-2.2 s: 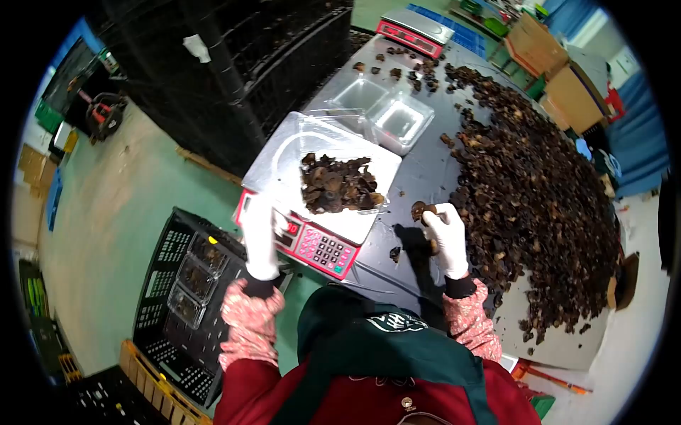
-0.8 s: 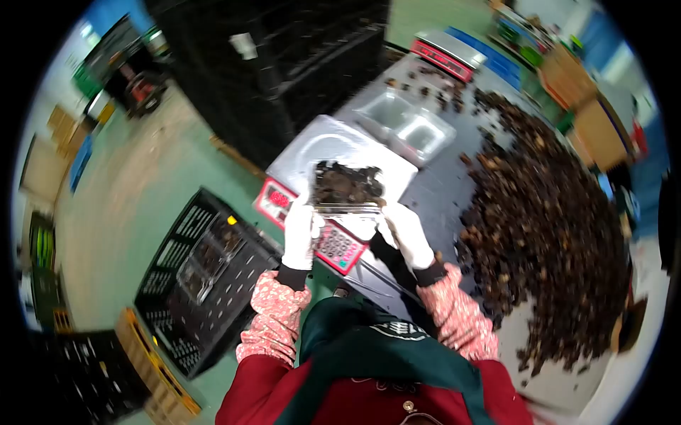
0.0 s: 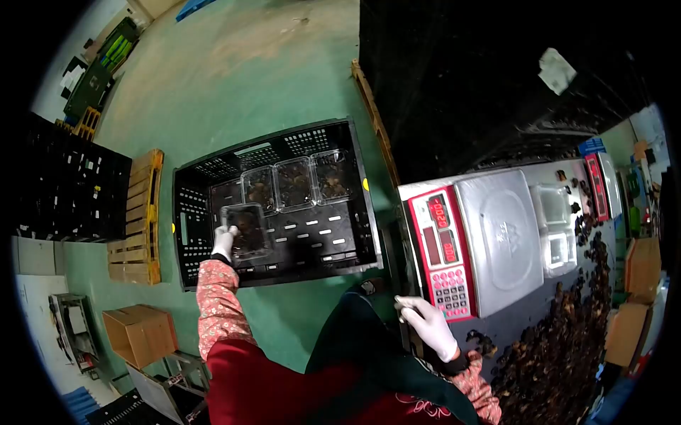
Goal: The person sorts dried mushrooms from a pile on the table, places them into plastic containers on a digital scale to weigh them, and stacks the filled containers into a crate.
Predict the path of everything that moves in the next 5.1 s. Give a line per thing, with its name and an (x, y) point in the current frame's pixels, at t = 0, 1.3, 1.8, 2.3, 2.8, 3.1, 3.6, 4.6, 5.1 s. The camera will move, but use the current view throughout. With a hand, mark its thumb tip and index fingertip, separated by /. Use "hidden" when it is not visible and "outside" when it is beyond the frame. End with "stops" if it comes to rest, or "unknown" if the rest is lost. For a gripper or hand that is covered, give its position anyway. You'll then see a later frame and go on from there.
clear plastic clamshell container: (246, 229) hidden hidden hidden (319, 284) stops
clear plastic clamshell container: hidden (576, 260) (558, 236) (599, 227) (492, 229) stops
small bunch of dried mushrooms: (473, 338) (473, 338) (473, 338) (486, 324) (498, 308) (509, 345) (493, 244) (492, 256) (492, 256)
left hand: (234, 226)/(232, 227) (574, 271)/(570, 263) (563, 262)/(560, 256) (609, 250)/(609, 245) (492, 308)/(501, 306) (470, 334)/(475, 327) (498, 281)/(506, 281) (487, 365)/(484, 367) (520, 352)/(521, 349)
right hand: (404, 311)/(399, 299) (478, 366)/(478, 358) (484, 366)/(502, 363) (484, 332)/(490, 324) (503, 314)/(505, 308) (518, 343)/(519, 336) (485, 258)/(494, 247) (486, 391)/(492, 388) (512, 379)/(525, 382)

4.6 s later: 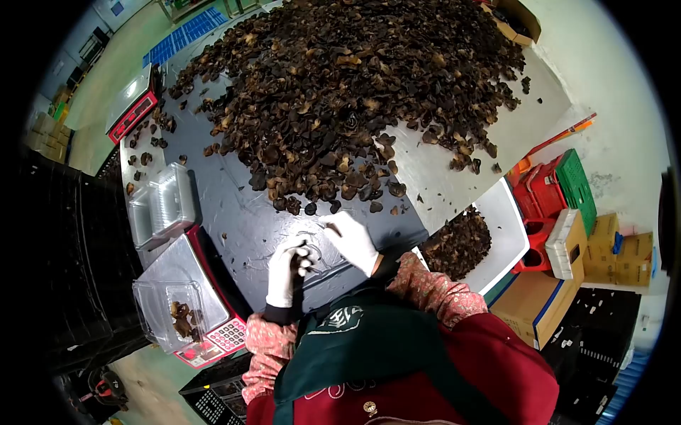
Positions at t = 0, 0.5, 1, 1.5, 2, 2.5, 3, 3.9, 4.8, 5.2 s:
few dried mushroom pieces: hidden hidden (265, 200) (268, 193) (185, 282) (176, 314) hidden hidden hidden hidden
handful of dried mushrooms: hidden hidden hidden hidden (302, 202) (282, 224) (214, 233) (172, 305) hidden hidden
handful of dried mushrooms: hidden hidden hidden hidden (282, 244) (282, 244) (282, 244) (282, 244) (258, 252) (159, 332)
left hand: (291, 248)/(299, 244) (268, 200)/(268, 195) (270, 234)/(267, 232) (280, 206)/(273, 193) (193, 278)/(182, 270) (178, 320)/(159, 308) (197, 330)/(160, 326) (248, 300)/(229, 285) (251, 255)/(243, 253) (154, 330)/(145, 329)
right hand: (326, 231)/(322, 220) (316, 173)/(318, 147) (320, 253)/(310, 238) (299, 234)/(287, 203) (317, 206)/(308, 194) (295, 229)/(278, 219) (199, 229)/(195, 224) (293, 249)/(289, 219) (255, 219)/(250, 208) (255, 214)/(251, 209)

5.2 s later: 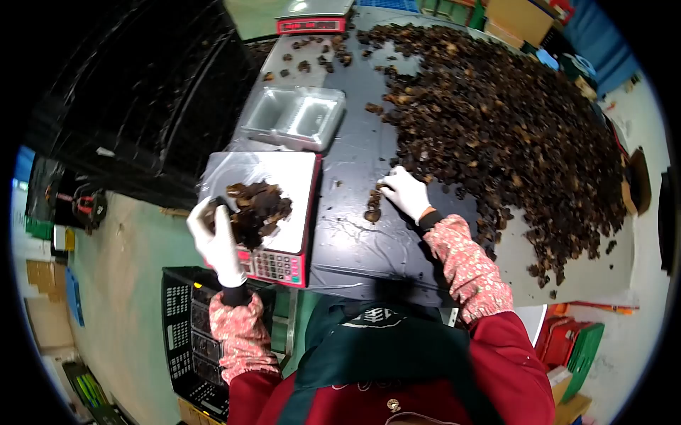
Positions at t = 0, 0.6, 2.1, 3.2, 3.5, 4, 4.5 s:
small bunch of dried mushrooms: (383, 187) (219, 197) hidden hidden hidden hidden hidden
brown dried mushroom piece: hidden hidden (378, 207) (350, 258) (363, 246) hidden hidden
dark dried mushroom piece: hidden hidden hidden hidden hidden (248, 196) (250, 175)
left hand: (221, 209)/(212, 201) (219, 219)/(206, 204) (365, 237)/(365, 232) (348, 240)/(356, 243) (366, 249)/(368, 240) (333, 264)/(340, 255) (317, 281)/(320, 265)
right hand: (384, 189)/(382, 182) (241, 202)/(233, 191) (508, 318)/(512, 311) (378, 219)/(369, 212) (399, 214)/(394, 203) (258, 221)/(245, 195) (257, 183)/(250, 169)

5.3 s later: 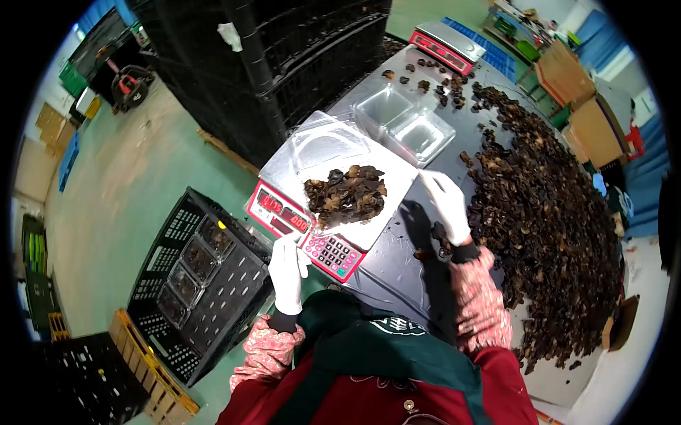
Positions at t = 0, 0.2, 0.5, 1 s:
left hand: (291, 242)/(298, 233) (315, 224)/(305, 206) (309, 217)/(310, 202) (316, 223)/(314, 207)
right hand: (426, 182)/(424, 175) (379, 142)/(385, 132) (414, 129)/(386, 136) (394, 214)/(390, 225)

